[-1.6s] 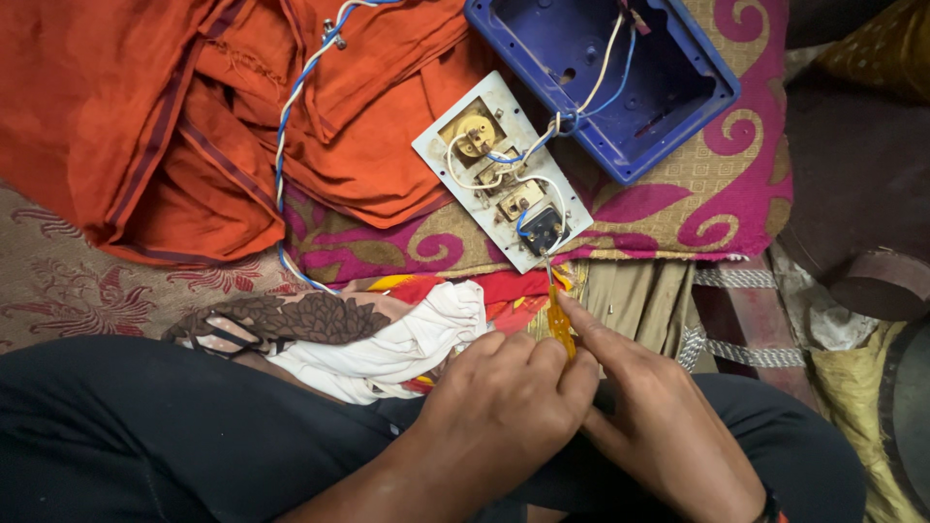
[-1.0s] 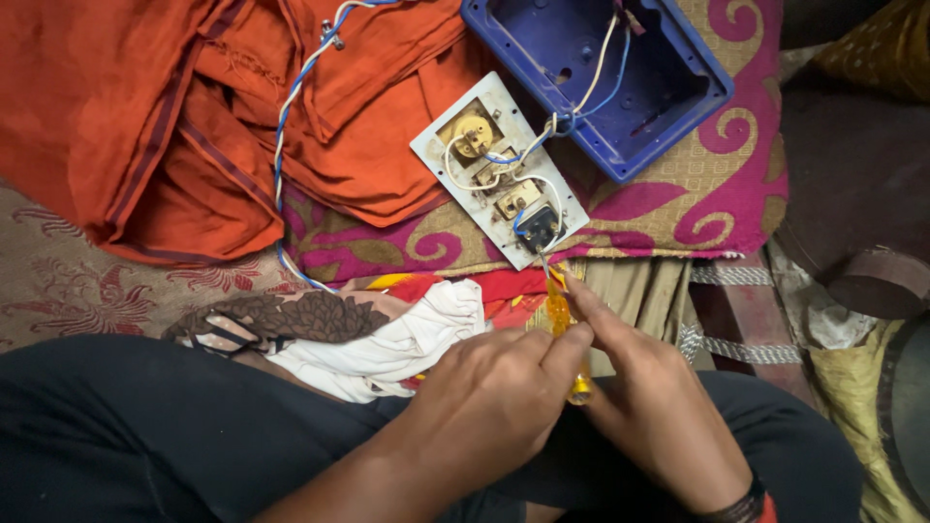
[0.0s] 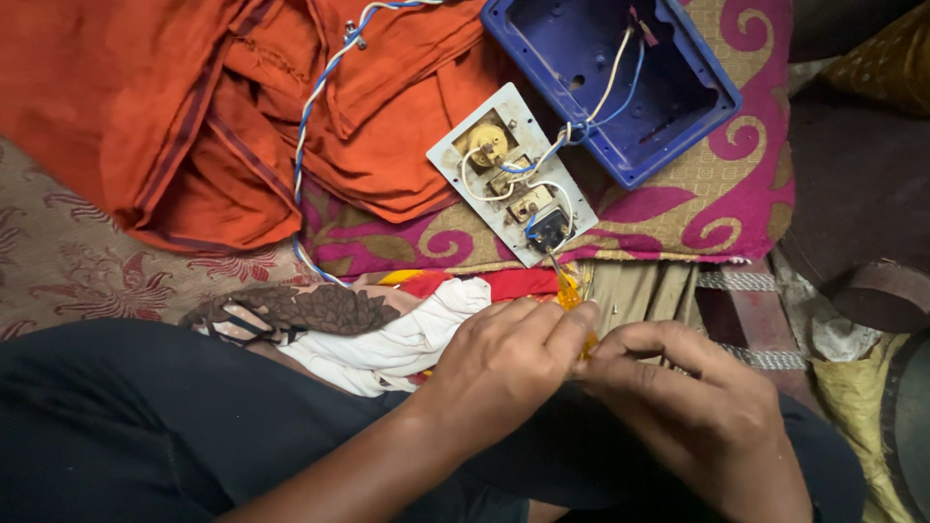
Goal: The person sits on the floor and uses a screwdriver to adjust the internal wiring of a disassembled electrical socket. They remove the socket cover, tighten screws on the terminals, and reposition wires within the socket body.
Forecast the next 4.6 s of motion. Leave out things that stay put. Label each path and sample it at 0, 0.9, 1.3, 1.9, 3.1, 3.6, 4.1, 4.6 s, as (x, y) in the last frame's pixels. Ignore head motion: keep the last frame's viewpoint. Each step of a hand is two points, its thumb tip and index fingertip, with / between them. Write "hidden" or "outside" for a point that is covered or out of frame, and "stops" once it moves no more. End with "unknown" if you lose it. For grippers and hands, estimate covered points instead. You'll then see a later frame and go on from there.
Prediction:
yellow-handled screwdriver: (574, 308) (576, 317) (478, 194) (447, 97) (565, 320) (577, 308) (570, 315) (572, 318)
white socket plate with wiring: (511, 176) (511, 176) (511, 176) (520, 125) (483, 149) stops
left hand: (567, 349)/(583, 306) (571, 350)/(588, 311) (500, 193)/(505, 183) (447, 96)/(458, 74) (575, 358)/(592, 319) (573, 355)/(590, 316) (571, 351)/(585, 318) (574, 365)/(571, 353)
right hand: (603, 397)/(593, 363) (613, 397)/(616, 341) (572, 302)/(622, 236) (552, 256)/(606, 178) (600, 400)/(606, 310) (613, 418)/(622, 314) (612, 410)/(616, 313) (606, 420)/(602, 324)

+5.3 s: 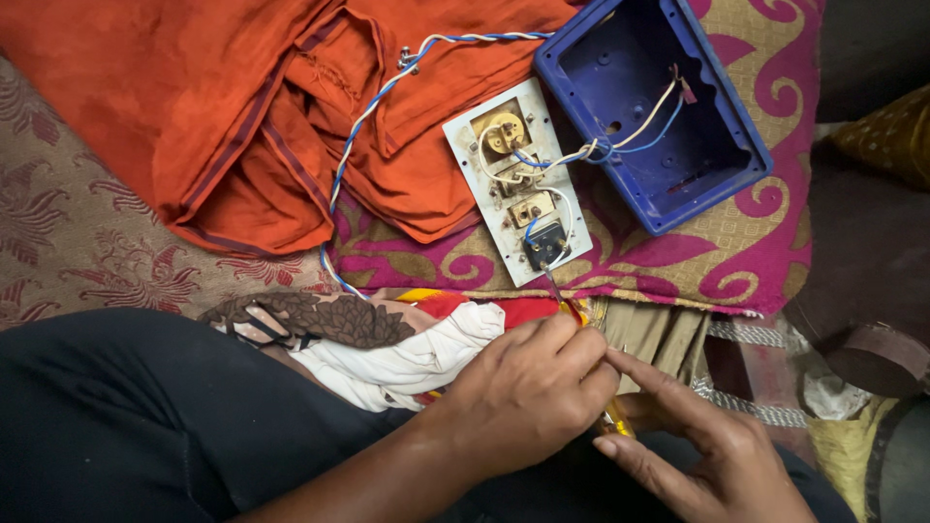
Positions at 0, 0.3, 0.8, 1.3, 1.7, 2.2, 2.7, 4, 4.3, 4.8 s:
yellow-handled screwdriver: (589, 353) (589, 353) (589, 353) (589, 354) (602, 355) (562, 341) (584, 327) (595, 326) (598, 319) (603, 319)
left hand: (588, 394)/(587, 385) (588, 395)/(587, 386) (590, 393)/(589, 384) (587, 393)/(586, 384) (584, 378)/(605, 342) (538, 355)/(542, 321) (573, 368)/(586, 327) (582, 359)/(594, 320) (571, 363)/(601, 309) (568, 366)/(604, 308)
right hand: (614, 449)/(616, 356) (614, 449)/(618, 356) (616, 451)/(616, 356) (615, 449)/(618, 355) (625, 424)/(636, 336) (550, 421)/(581, 372) (594, 398)/(609, 356) (618, 375)/(634, 350) (631, 365)/(644, 342) (639, 366)/(650, 338)

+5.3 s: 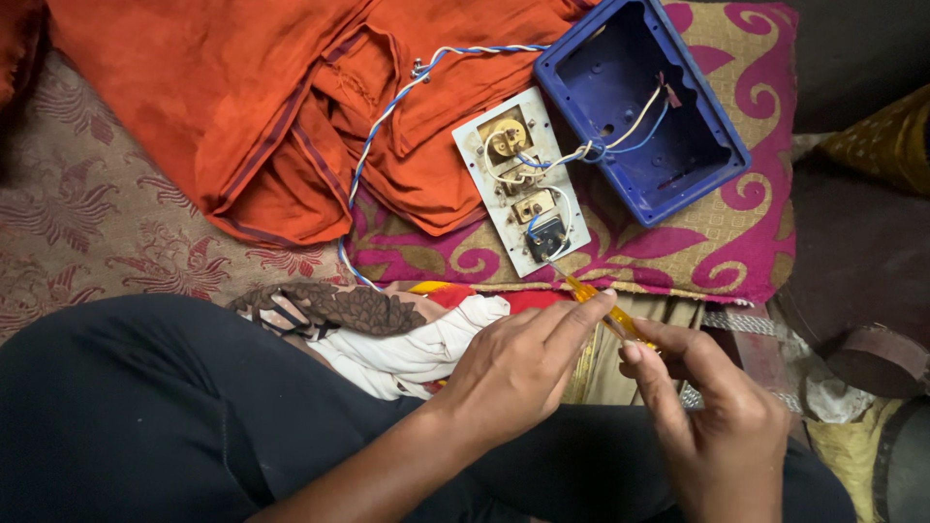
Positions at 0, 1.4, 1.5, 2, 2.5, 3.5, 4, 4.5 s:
yellow-handled screwdriver: (600, 307) (586, 315) (587, 323) (581, 327) (578, 326) stops
left hand: (573, 350)/(606, 290) (585, 357)/(597, 308) (589, 363)/(595, 316) (584, 372)/(580, 353) (584, 372)/(578, 355) (582, 373)/(579, 351) (582, 370)/(578, 351) (562, 352)/(567, 326)
right hand: (634, 348)/(644, 322) (616, 351)/(638, 347) (611, 369)/(633, 355) (601, 387)/(623, 366) (598, 384)/(619, 368) (597, 382)/(620, 367) (599, 383)/(620, 367) (586, 376)/(603, 356)

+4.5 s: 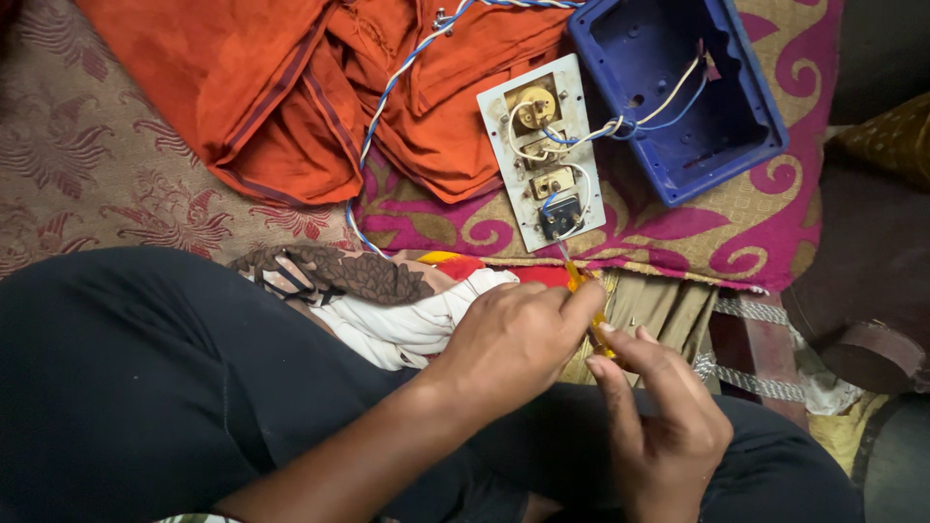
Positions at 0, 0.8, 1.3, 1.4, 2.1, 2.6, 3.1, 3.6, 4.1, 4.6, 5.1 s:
left hand: (573, 330)/(580, 303) (582, 328)/(603, 294) (585, 332)/(598, 297) (587, 332)/(604, 290) stops
right hand: (598, 354)/(618, 335) (605, 368)/(611, 328) (605, 359)/(647, 337) (607, 359)/(651, 335) (600, 375)/(645, 338) (609, 361)/(643, 338) (617, 364)/(645, 328) (611, 357)/(645, 340) (616, 366)/(648, 334) (614, 359)/(645, 333) (609, 370)/(628, 339)

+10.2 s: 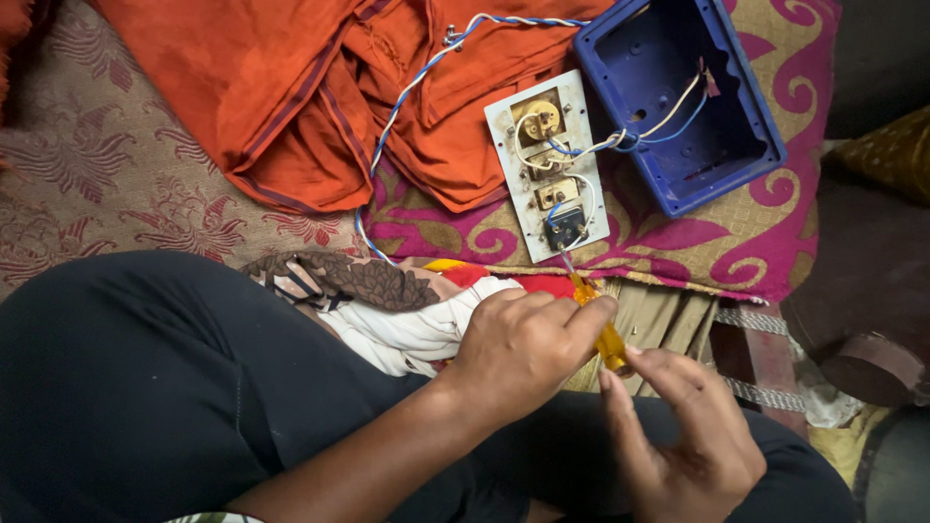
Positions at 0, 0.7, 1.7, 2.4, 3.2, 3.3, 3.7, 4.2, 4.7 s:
yellow-handled screwdriver: (594, 311) (597, 313) (597, 312) (597, 313) (595, 313) (595, 313) (595, 313) (592, 314) (640, 339)
left hand: (585, 331)/(603, 300) (584, 331)/(603, 297) (582, 331)/(604, 297) (587, 332)/(599, 305) (585, 333)/(600, 301) (585, 330)/(600, 301) (584, 335)/(599, 304) (583, 332)/(602, 301) (596, 325)/(607, 280)
right hand: (609, 378)/(639, 349) (602, 370)/(639, 342) (612, 377)/(642, 351) (609, 373)/(646, 349) (597, 375)/(630, 345) (605, 378)/(633, 347) (598, 387)/(615, 354) (599, 384)/(632, 348) (683, 351)/(696, 327)

